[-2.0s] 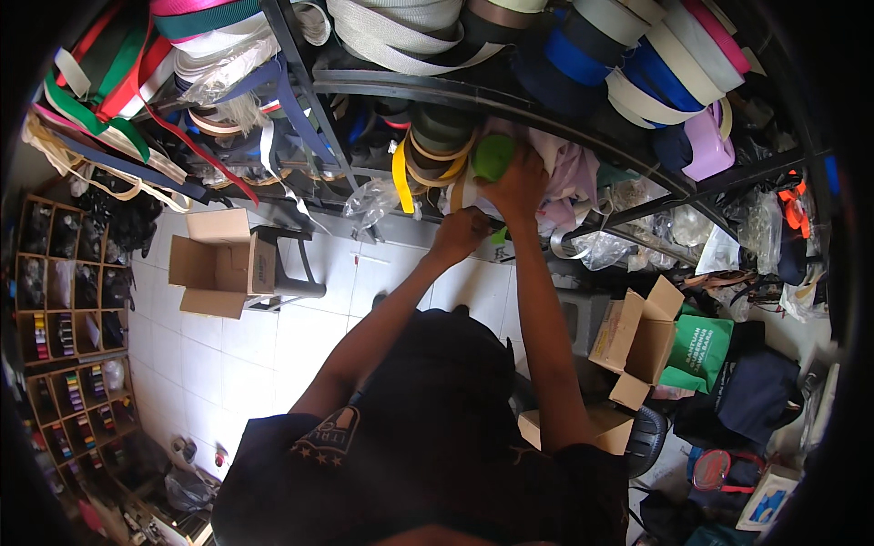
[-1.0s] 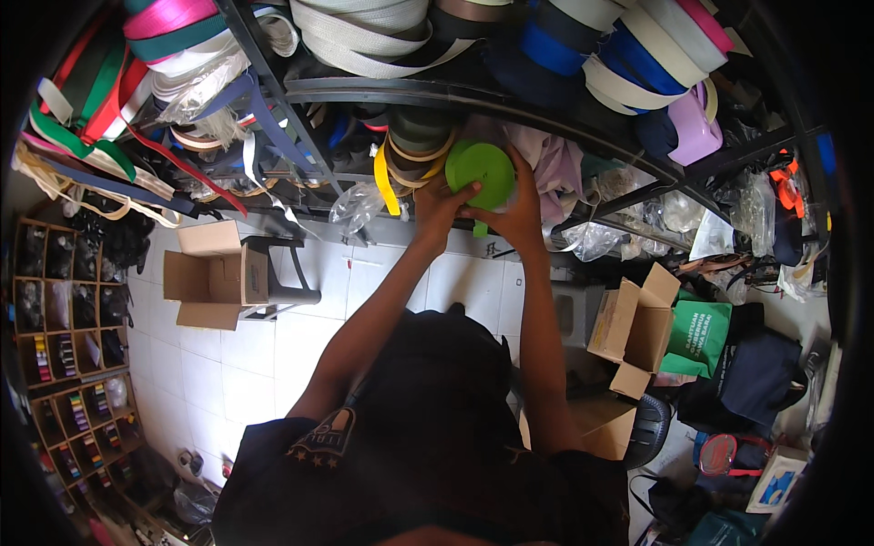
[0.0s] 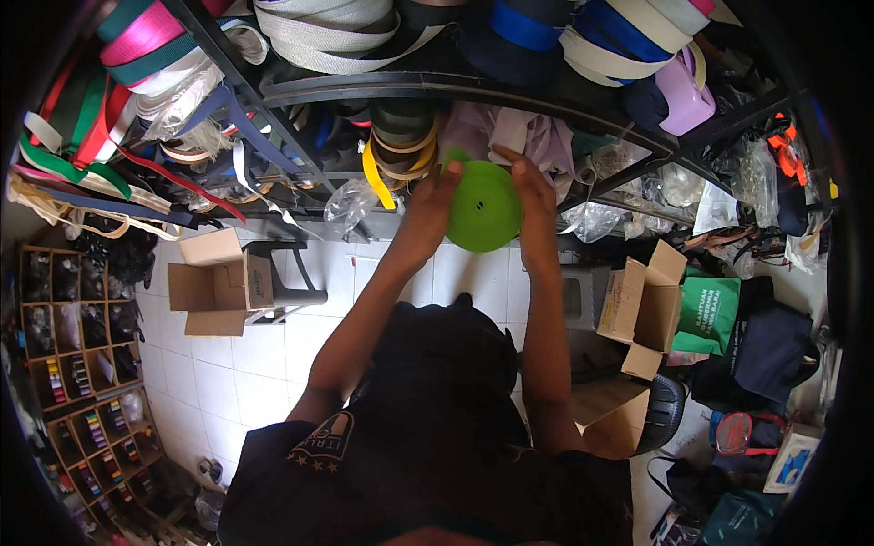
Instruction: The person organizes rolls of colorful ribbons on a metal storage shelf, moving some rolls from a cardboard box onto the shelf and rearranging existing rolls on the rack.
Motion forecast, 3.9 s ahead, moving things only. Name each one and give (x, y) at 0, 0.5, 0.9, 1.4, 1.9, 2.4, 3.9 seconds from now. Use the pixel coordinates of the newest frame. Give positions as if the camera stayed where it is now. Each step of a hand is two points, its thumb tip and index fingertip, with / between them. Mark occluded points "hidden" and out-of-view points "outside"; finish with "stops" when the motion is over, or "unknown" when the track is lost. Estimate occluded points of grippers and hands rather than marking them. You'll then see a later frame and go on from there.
lime green webbing roll: (482, 206) (475, 219) (475, 209) (475, 225) stops
left hand: (454, 163)/(465, 171) (463, 171)/(468, 180) (465, 173)/(462, 174) (463, 177)/(454, 174) (471, 181)/(473, 182) (487, 189)/(478, 190) (480, 183)/(477, 189)
right hand: (501, 171)/(492, 162) (484, 196)/(477, 177) (490, 205)/(504, 183) (480, 213)/(496, 188) (487, 214)/(501, 189) (498, 210)/(509, 188) (499, 207)/(497, 196)

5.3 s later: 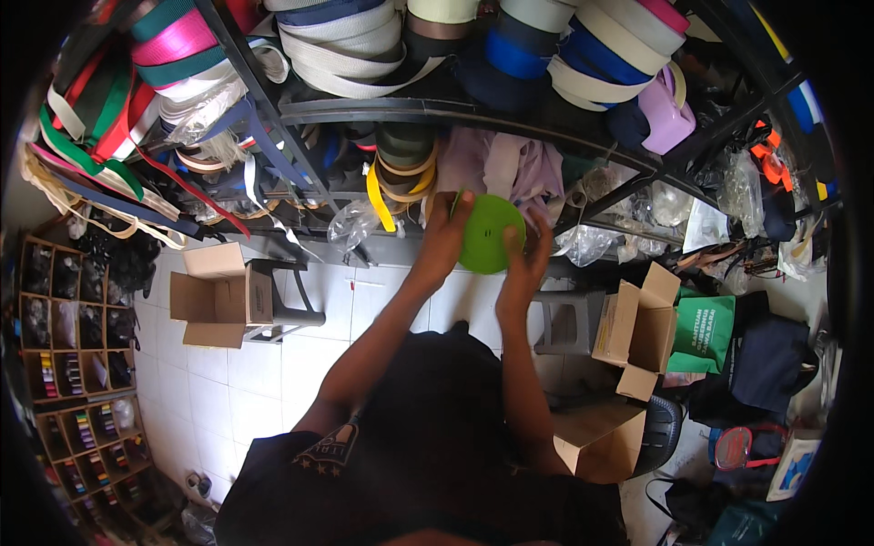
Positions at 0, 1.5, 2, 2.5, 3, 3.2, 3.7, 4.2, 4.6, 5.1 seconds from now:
lime green webbing roll: (488, 233) outside outside outside outside stops
small dark olive webbing roll: (404, 135) (404, 135) (404, 135) (404, 135) (404, 135) (404, 135) (415, 144) (413, 152) (434, 164) (458, 169)
left hand: (469, 192)/(461, 195) outside outside outside (355, 5)/outside (357, 145)/(355, 133) (410, 173)/(381, 130) (403, 174)/(381, 134) (424, 200)/(403, 149) (424, 173)/(385, 134)
right hand: (504, 226)/(516, 208) outside outside outside (451, 40)/(476, 10) (445, 156)/(470, 139) (390, 159)/(424, 121) (401, 169)/(432, 129) (422, 190)/(442, 145) (441, 182)/(477, 153)

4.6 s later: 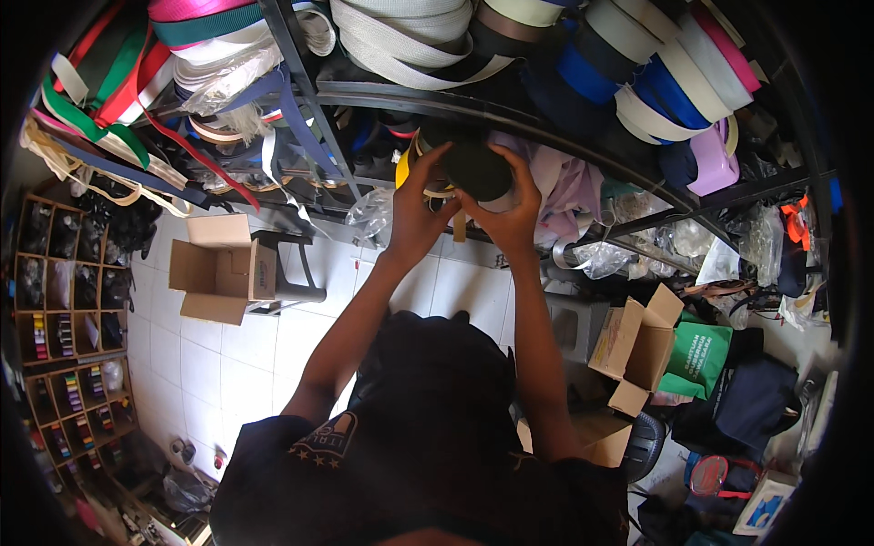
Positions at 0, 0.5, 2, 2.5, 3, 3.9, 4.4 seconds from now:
small dark olive webbing roll: (479, 169) (501, 177) (639, 163) (631, 151) (629, 151) (683, 164) (701, 207)
left hand: (461, 204)/(447, 147) (460, 173)/(425, 125) (467, 161)/(423, 117) (468, 160)/(428, 118) (468, 160)/(427, 113) (468, 161)/(424, 115) (548, 222)/(543, 182)
right hand: (461, 194)/(490, 151) (481, 187)/(522, 163) (630, 182)/(672, 158) (616, 165)/(657, 145) (602, 153)/(661, 151) (667, 161)/(711, 170) (685, 202)/(722, 217)

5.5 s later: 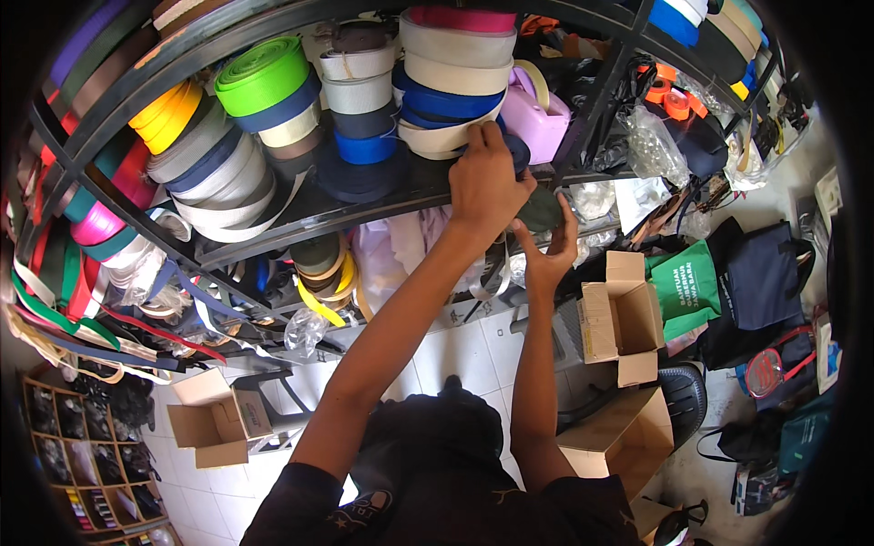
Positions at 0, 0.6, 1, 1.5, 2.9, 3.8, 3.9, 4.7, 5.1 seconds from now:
small dark olive webbing roll: (541, 209) (523, 180) (517, 175) (489, 165) stops
small navy webbing roll: (513, 153) (508, 140) stops
large dark olive webbing roll: (315, 253) (315, 253) (315, 253) (315, 253) (331, 251) (474, 338) (495, 348) (767, 404) (785, 389)
loose black strap: hidden hidden hidden hidden hidden (441, 248) (455, 248) (456, 274) (444, 306)
left hand: (520, 171)/(496, 139) (512, 161)/(492, 128) (512, 168)/(499, 134) (399, 289)/(381, 280) (337, 273)/(299, 250) (344, 270)/(305, 251) (344, 270)/(305, 251) (344, 264)/(305, 249) (343, 263)/(305, 250)
right hand: (511, 222)/(556, 193) (492, 182)/(531, 154) (498, 178)/(529, 160) (477, 227)/(509, 219) (325, 273)/(343, 222) (462, 387)/(532, 289) (482, 395)/(552, 295) (747, 453)/(798, 374) (778, 422)/(791, 394)

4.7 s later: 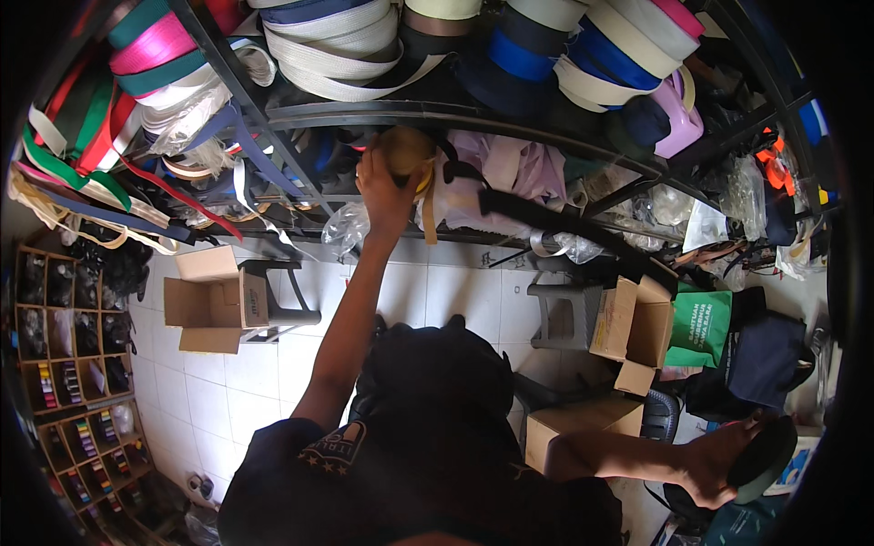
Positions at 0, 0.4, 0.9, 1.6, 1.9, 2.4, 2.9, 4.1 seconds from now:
large dark olive webbing roll: (762, 459) (759, 462) (728, 372) (480, 87) outside outside outside hidden
loose black strap: (567, 224) (536, 249) (433, 177) hidden hidden hidden hidden hidden
left hand: (424, 169)/(386, 139) (423, 167)/(385, 140) (425, 172)/(383, 136) (455, 158)/(401, 92) (434, 20)/outside outside outside (412, 172)/(386, 138)
right hand: (738, 492)/(786, 449) (745, 486)/(760, 469) (718, 392)/(744, 362) (450, 135)/(534, 64) (416, 18)/outside outside outside (409, 167)/(425, 132)

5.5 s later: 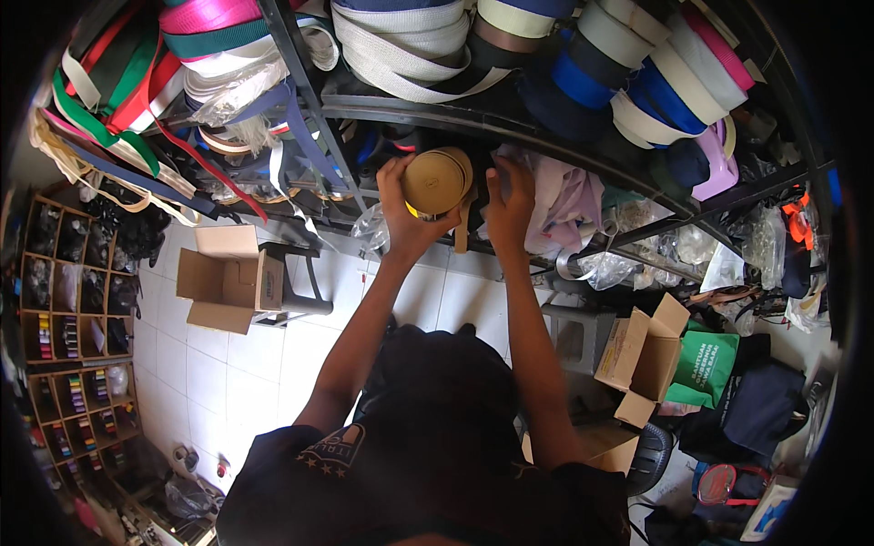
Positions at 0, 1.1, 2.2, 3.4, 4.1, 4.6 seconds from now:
tan webbing roll: (437, 180) (487, 244) (522, 232) (505, 221) (530, 231) (541, 239)
left hand: (452, 205)/(411, 156) (483, 239)/(487, 202) (469, 215)/(486, 195) (476, 213)/(477, 203) (494, 223)/(491, 202) (498, 226)/(504, 222)
right hand: (478, 177)/(495, 158) (485, 251)/(494, 227) (514, 233)/(525, 217) (520, 195)/(526, 195) (543, 204)/(542, 200) (553, 213)/(553, 210)

